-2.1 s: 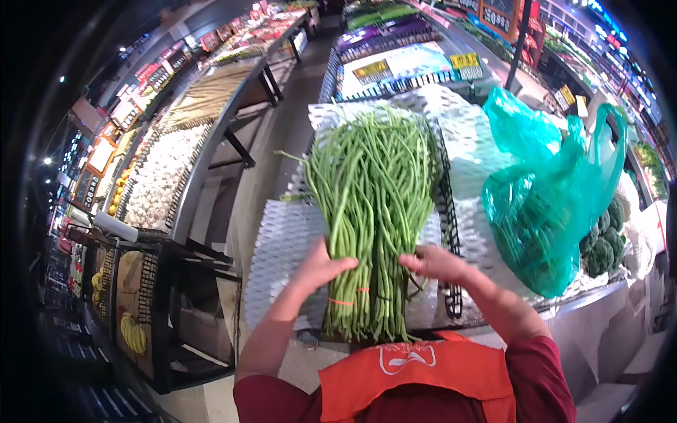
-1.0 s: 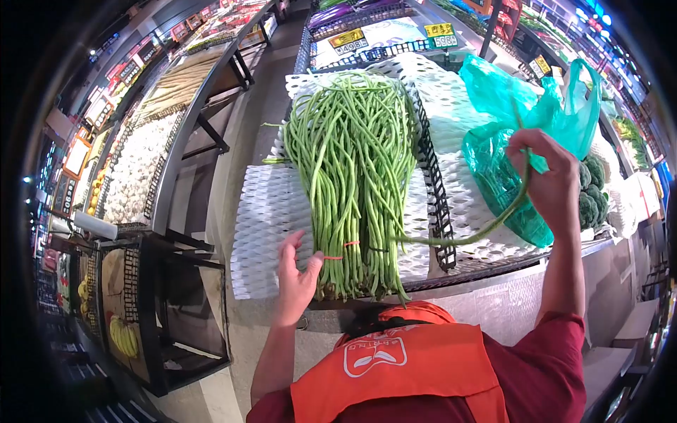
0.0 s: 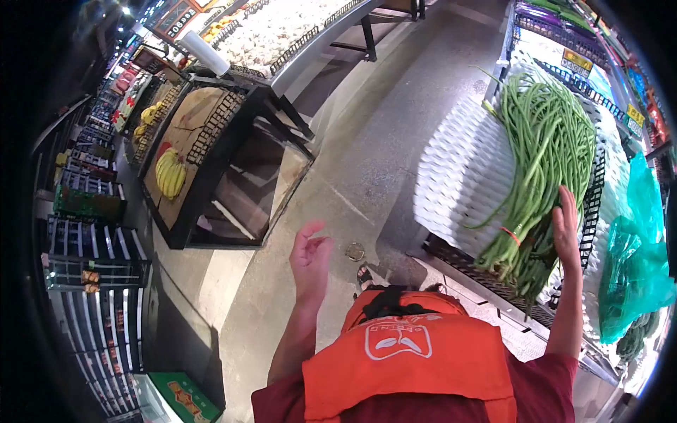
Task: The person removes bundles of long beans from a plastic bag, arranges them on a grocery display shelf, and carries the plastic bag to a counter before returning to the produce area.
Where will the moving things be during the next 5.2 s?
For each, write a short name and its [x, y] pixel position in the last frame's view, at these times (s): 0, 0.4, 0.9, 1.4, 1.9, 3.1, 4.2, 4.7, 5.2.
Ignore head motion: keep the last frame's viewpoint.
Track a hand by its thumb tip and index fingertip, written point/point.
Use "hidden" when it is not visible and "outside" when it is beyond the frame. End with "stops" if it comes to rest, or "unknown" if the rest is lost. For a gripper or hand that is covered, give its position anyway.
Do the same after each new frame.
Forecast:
long bean bundle with orange band: [524, 174] [524, 174] [524, 174] [538, 156] [535, 143] [541, 149] [525, 175] stops
single thin long bean: [491, 78] [491, 78] [491, 78] [491, 78] [491, 78] [491, 78] [559, 57] [593, 100] hidden
left hand: [327, 240]/[321, 225] [284, 193]/[283, 182] [393, 96]/[397, 91] [501, 107]/[505, 106] [500, 75]/[516, 72] [531, 86]/[556, 93] [582, 70]/[581, 74] [595, 77]/[597, 91] [555, 129]/[580, 137]
right hand: [553, 210]/[562, 188] [548, 212]/[565, 192] [547, 202]/[566, 194] [516, 129]/[537, 113] [531, 124]/[545, 120] [531, 137]/[562, 130] [540, 74]/[562, 89] [579, 102]/[574, 105] [557, 284]/[555, 289]

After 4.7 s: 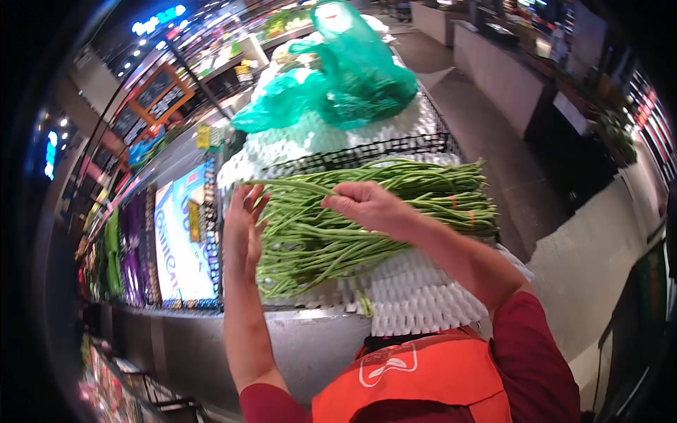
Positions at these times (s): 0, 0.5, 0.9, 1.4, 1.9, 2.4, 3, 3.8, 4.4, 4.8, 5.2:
long bean bundle with orange band: [358, 249] [358, 249] [358, 249] [360, 239] [364, 245] [370, 246] [383, 243] stops
long bean bundle with orange band: [365, 222] [365, 222] [365, 222] [365, 222] [365, 222] [365, 222] [362, 217] [369, 220] [369, 219] [371, 219] [376, 214]
long bean bundle with black band: [381, 185] [381, 185] [381, 185] [381, 185] [367, 188] [372, 178] [373, 173] [374, 174] [377, 172] [384, 168] [392, 169]
left hand: [240, 189]/[250, 185] [364, 226]/[352, 194] [444, 244]/[457, 194] [439, 235]/[450, 204] [434, 238]/[452, 211] [435, 244]/[451, 217] [418, 196]/[412, 190] [427, 216]/[425, 212] [424, 211]/[421, 209] [427, 197]/[423, 195] [500, 185]/[488, 160]
right hand: [332, 204]/[329, 211] [478, 158]/[470, 156] [478, 154]/[473, 152] [452, 184]/[448, 158] [440, 191]/[433, 171] [426, 181]/[418, 158] [441, 158]/[433, 154] [434, 201]/[430, 195] [446, 192]/[444, 184] [453, 190]/[444, 177] [530, 176]/[526, 176]

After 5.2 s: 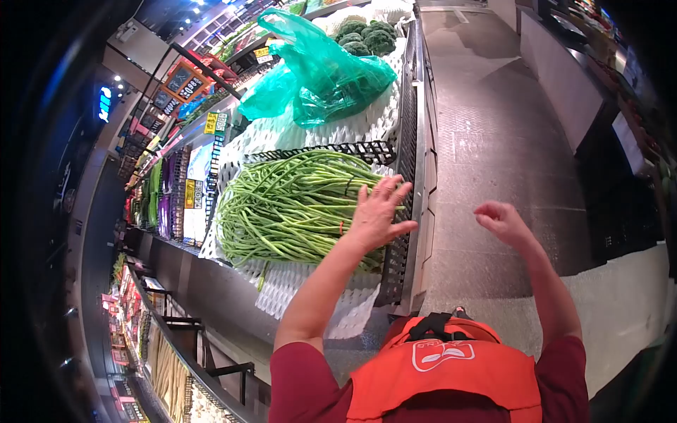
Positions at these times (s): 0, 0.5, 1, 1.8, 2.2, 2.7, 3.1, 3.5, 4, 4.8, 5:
long bean bundle with black band: [310, 178] [310, 178] [306, 176] [301, 187] [306, 183] [304, 188] [300, 189] [302, 192] [292, 196] [299, 196] [303, 191]
left hand: [412, 219]/[406, 186] [387, 193]/[385, 177] [357, 160]/[346, 161] [323, 169]/[311, 164] [334, 169]/[304, 158] [332, 172]/[293, 177] [331, 174]/[300, 176] [333, 174]/[304, 175] [335, 173]/[304, 175] [351, 167]/[323, 167] [347, 169]/[320, 168]
right hand: [478, 217]/[476, 214] [497, 223]/[494, 222] [502, 168]/[500, 169] [456, 119]/[455, 123] [368, 109]/[360, 115] [294, 165]/[305, 172] [277, 164]/[284, 171] [265, 171]/[273, 176] [259, 184]/[261, 181] [265, 197]/[256, 181] [270, 173]/[255, 158]

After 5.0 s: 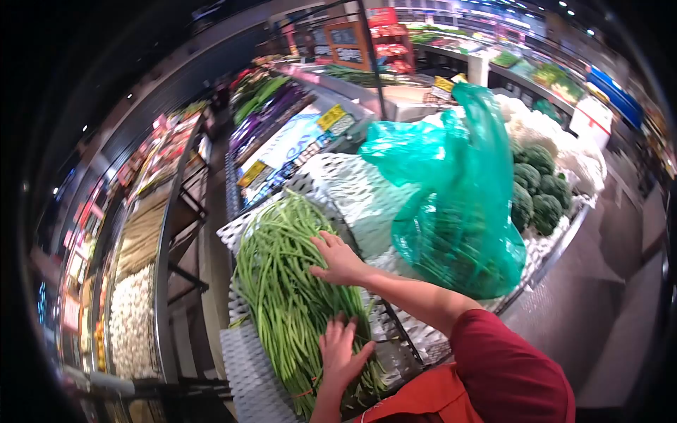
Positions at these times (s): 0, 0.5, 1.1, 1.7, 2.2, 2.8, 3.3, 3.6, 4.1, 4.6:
green plastic bag of beans: [460, 227] [460, 228] [451, 252] [442, 246] [446, 246] [450, 230] stops
empty green plastic bag: [404, 150] [404, 150] [404, 150] [466, 81] [550, 111] [570, 124] [605, 212] [596, 234] [625, 281] [644, 308]
left hand: [370, 346]/[353, 320] [377, 340]/[359, 309] [423, 247]/[416, 239] [422, 270]/[408, 265] [414, 270]/[398, 264] [426, 266]/[396, 263] [587, 281]/[581, 219] [596, 283]/[590, 243] [617, 294]/[615, 282] [639, 290]/[636, 299]
right hand: [314, 270]/[317, 235] [493, 181]/[524, 166] [472, 201]/[454, 181] [508, 84]/[497, 79] [572, 132]/[573, 130] [597, 143]/[596, 132] [628, 258]/[627, 264] [606, 285]/[627, 245] [633, 291]/[634, 273] [646, 313]/[645, 308]

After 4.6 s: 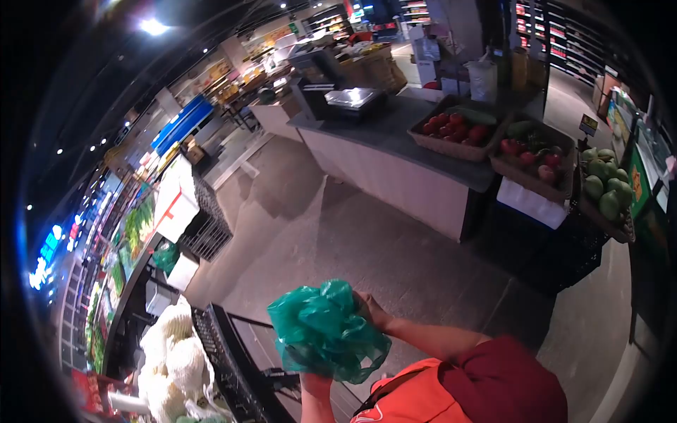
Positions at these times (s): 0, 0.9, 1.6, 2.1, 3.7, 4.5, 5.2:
empty green plastic bag: [326, 331] [337, 193] [397, 100] [394, 100] hidden hidden hidden
left hand: [298, 345]/[314, 329] [341, 204]/[348, 203] [329, 207]/[330, 210] [336, 194]/[337, 198] [347, 379]/[345, 378] outside unknown
right hand: [338, 308]/[330, 302] [350, 225]/[351, 193] [410, 113]/[410, 102] [407, 112]/[407, 100] [342, 194]/[341, 192] outside unknown

